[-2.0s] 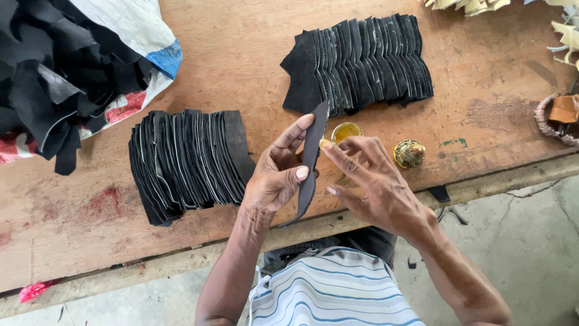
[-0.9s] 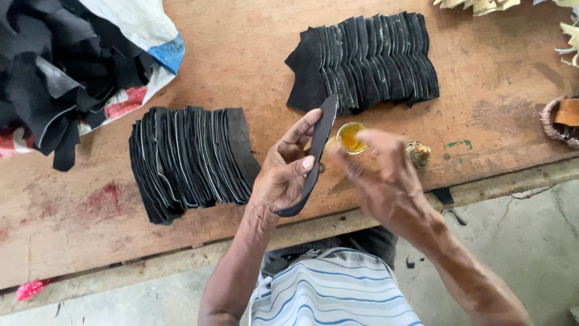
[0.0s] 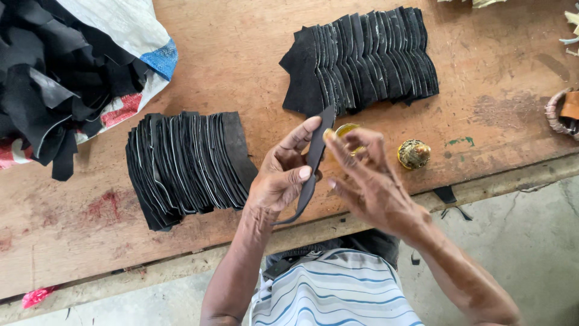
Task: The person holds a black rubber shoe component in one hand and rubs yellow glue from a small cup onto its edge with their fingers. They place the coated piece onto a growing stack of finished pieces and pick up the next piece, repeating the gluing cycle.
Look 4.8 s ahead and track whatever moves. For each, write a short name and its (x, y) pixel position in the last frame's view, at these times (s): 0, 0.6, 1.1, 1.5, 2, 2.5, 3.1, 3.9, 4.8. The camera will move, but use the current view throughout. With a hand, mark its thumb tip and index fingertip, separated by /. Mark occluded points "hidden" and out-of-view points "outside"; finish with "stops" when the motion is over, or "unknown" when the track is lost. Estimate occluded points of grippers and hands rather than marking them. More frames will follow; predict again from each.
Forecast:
black rubber shoe piece: (313, 165) (294, 153) (293, 137) (298, 131) (318, 134) (312, 121) (303, 112) (315, 131) (331, 170)
left hand: (311, 171)/(318, 122) (293, 157)/(292, 137) (294, 170)/(291, 146) (297, 170)/(292, 136) (309, 193)/(312, 136) (311, 180)/(308, 121) (308, 163)/(299, 110) (303, 189)/(311, 131) (299, 211)/(311, 167)
right hand: (328, 181)/(327, 137) (361, 181)/(361, 144) (363, 168)/(356, 140) (401, 157)/(419, 129) (337, 226)/(334, 145) (325, 221)/(326, 153) (326, 202)/(320, 170) (328, 185)/(322, 151) (382, 108)/(393, 52)

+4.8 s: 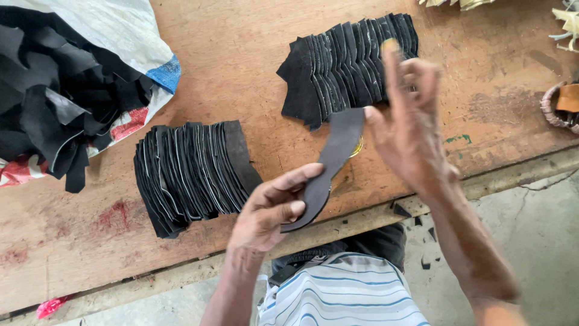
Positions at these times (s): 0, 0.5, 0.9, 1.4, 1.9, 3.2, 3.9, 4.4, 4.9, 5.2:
black rubber shoe piece: (328, 170) (268, 94) (296, 75) (300, 76) (291, 82) stops
black rubber shoe piece: (240, 158) (240, 158) (240, 158) (240, 158) (240, 158) (287, 168) (306, 194) (310, 185) (313, 174) (312, 171)
left hand: (301, 213)/(311, 170) (271, 112)/(264, 93) (300, 86)/(279, 46) (302, 86)/(276, 41) (269, 104)/(263, 90) (284, 163)/(274, 128) (306, 191)/(313, 143) (308, 182)/(312, 134) (312, 171)/(310, 125) (310, 169)/(309, 123)
right hand: (378, 111)/(384, 55) (392, 165)/(426, 114) (403, 166)/(435, 115) (399, 170)/(426, 120) (351, 189)/(346, 138) (382, 171)/(377, 144) (335, 206)/(337, 125) (332, 205)/(327, 139) (335, 194)/(325, 157) (342, 185)/(330, 159)

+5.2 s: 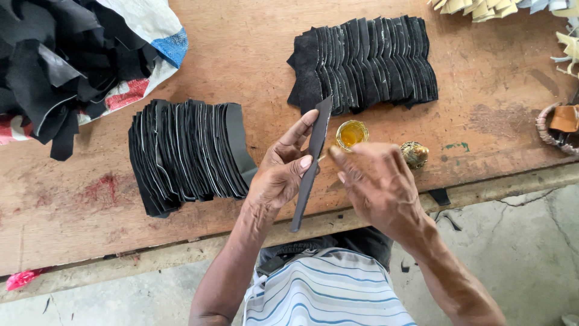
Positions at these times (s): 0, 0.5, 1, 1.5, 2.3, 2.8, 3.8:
black rubber shoe piece: (311, 163) (311, 174) (309, 187) (307, 165) (301, 143) (309, 136) (308, 119)
left hand: (312, 161)/(314, 114) (313, 172)/(320, 124) (309, 184)/(322, 134) (303, 162)/(307, 119) (294, 170)/(294, 142) (302, 175)/(306, 132) (307, 162)/(304, 114)
right hand: (340, 181)/(333, 152) (337, 167)/(340, 130) (341, 152)/(360, 100) (315, 227)/(309, 184) (359, 167)/(359, 142) (358, 206)/(367, 147) (332, 197)/(326, 165)

